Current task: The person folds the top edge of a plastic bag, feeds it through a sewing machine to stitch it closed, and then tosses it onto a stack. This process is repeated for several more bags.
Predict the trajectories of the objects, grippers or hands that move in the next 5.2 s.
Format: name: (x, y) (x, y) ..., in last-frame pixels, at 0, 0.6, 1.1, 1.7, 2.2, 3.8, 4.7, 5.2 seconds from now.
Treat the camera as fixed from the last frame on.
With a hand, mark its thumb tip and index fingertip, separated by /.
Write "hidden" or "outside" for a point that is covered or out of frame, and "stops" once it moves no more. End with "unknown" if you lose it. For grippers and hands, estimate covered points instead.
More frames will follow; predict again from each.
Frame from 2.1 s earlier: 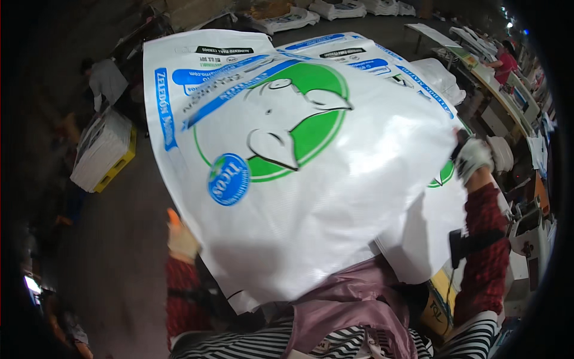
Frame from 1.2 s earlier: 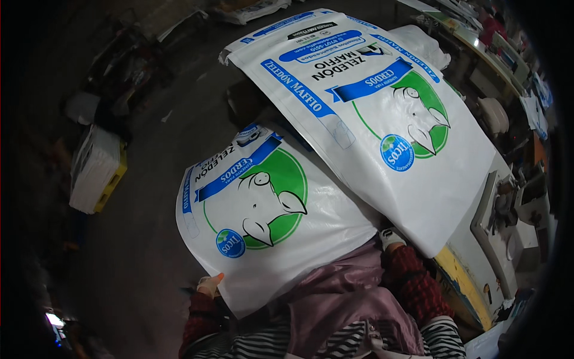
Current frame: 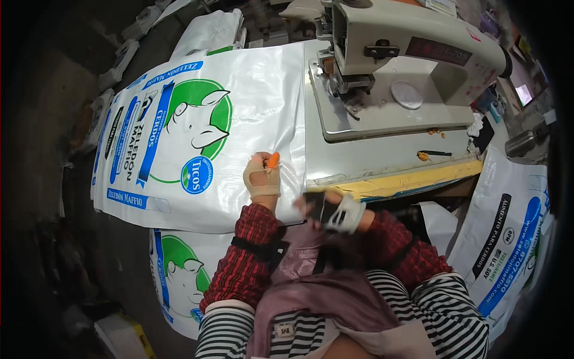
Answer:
white woven plastic bag with pig logo: (202, 139) (205, 135) (195, 138) (218, 112) (249, 156) (274, 152) (257, 150) (248, 156)
left hand: (279, 160)/(270, 159) (205, 128)/(208, 134) (103, 130)/(99, 137) outside (330, 98)/(320, 96) (355, 310)/(362, 296) (338, 271)/(337, 262) (343, 287)/(340, 279)
right hand: (314, 211)/(306, 208) (289, 243)/(296, 224) (282, 95)/(279, 93) (308, 176)/(304, 173) (370, 232)/(367, 209) (368, 170)/(352, 157) (347, 191)/(337, 172) (344, 233)/(334, 214)

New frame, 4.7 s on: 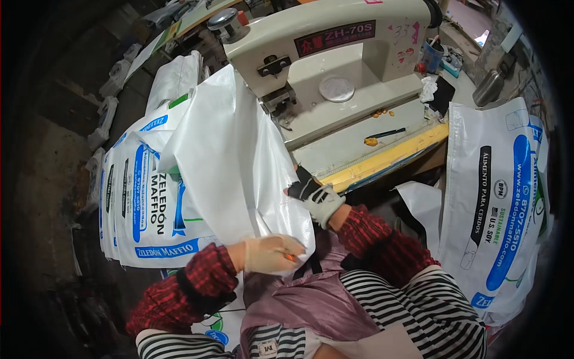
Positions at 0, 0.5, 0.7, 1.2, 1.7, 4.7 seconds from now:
white woven plastic bag with pig logo: (220, 180) (215, 185) (216, 180) (208, 175) (212, 167) (132, 277)
left hand: (293, 270)/(293, 262) (308, 284)/(306, 278) (311, 287)/(308, 277) (285, 260)/(284, 256) (301, 279)/(300, 271) outside/(135, 358)
right hand: (300, 196)/(287, 182) (315, 235)/(303, 219) (302, 209)/(297, 190) (282, 168)/(283, 149) (285, 174)/(291, 165) (204, 7)/(200, 16)

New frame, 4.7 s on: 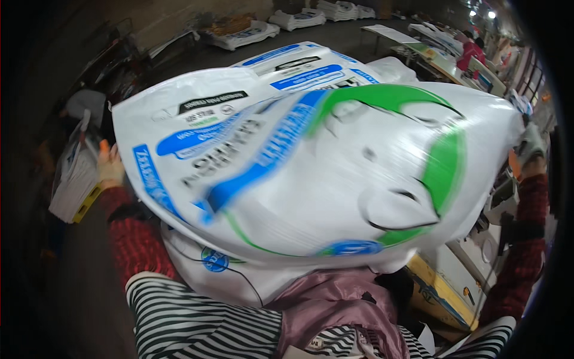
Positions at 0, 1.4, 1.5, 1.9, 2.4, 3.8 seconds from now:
white woven plastic bag with pig logo: (327, 166) (266, 228) (266, 226) (336, 282) stops
white woven plastic bag with pig logo: (309, 72) (309, 72) (309, 72) (309, 72) (364, 145) (376, 170)
left hand: (110, 166)/(119, 163) (245, 317)/(239, 308) (245, 315)/(241, 306) (384, 232)/(384, 221) (410, 210)/(406, 210) (460, 118)/(449, 122)
right hand: (522, 140)/(517, 140) (355, 248)/(357, 245) (353, 246)/(355, 246) (368, 273)/(366, 272) (424, 237)/(427, 230) (441, 259)/(444, 249)

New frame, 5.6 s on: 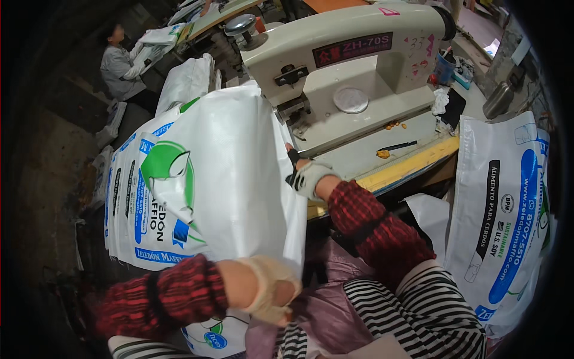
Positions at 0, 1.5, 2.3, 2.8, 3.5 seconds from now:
white woven plastic bag with pig logo: (220, 180) (223, 176) (214, 170) (212, 181) (165, 154)
left hand: (284, 321)/(278, 299) (275, 279)/(271, 270) (284, 293)/(280, 282) (304, 293)/(302, 287) (249, 138)/(245, 135)
right hand: (302, 189)/(298, 177) (294, 161)/(306, 158) (287, 178)/(287, 163) (300, 200)/(301, 196) (305, 157)/(298, 149)

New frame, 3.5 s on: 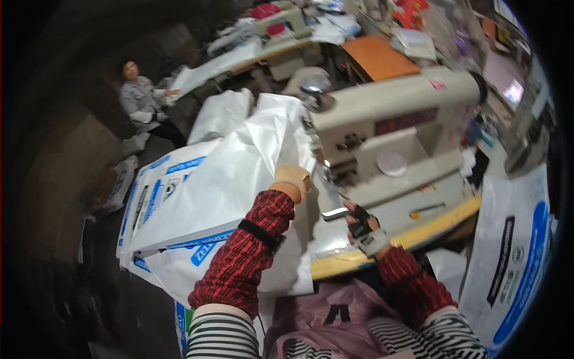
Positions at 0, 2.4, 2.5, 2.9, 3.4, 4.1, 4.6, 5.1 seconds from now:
white woven plastic bag with pig logo: (220, 188) outside outside (192, 350) (200, 329) stops
white woven plastic bag with pig logo: (161, 269) (161, 269) (161, 269) (161, 269) (161, 269) (226, 223) stops
left hand: (303, 188)/(299, 185) outside outside outside (236, 338)/(230, 337) (278, 242)/(276, 242) (220, 225)/(226, 229) (173, 246)/(169, 242)
right hand: (352, 215)/(345, 205) (288, 279)/(282, 275) (290, 282)/(285, 275) (299, 292)/(298, 286) (305, 292)/(308, 291) (309, 243)/(305, 238) (325, 243)/(312, 244) (293, 211)/(297, 204)

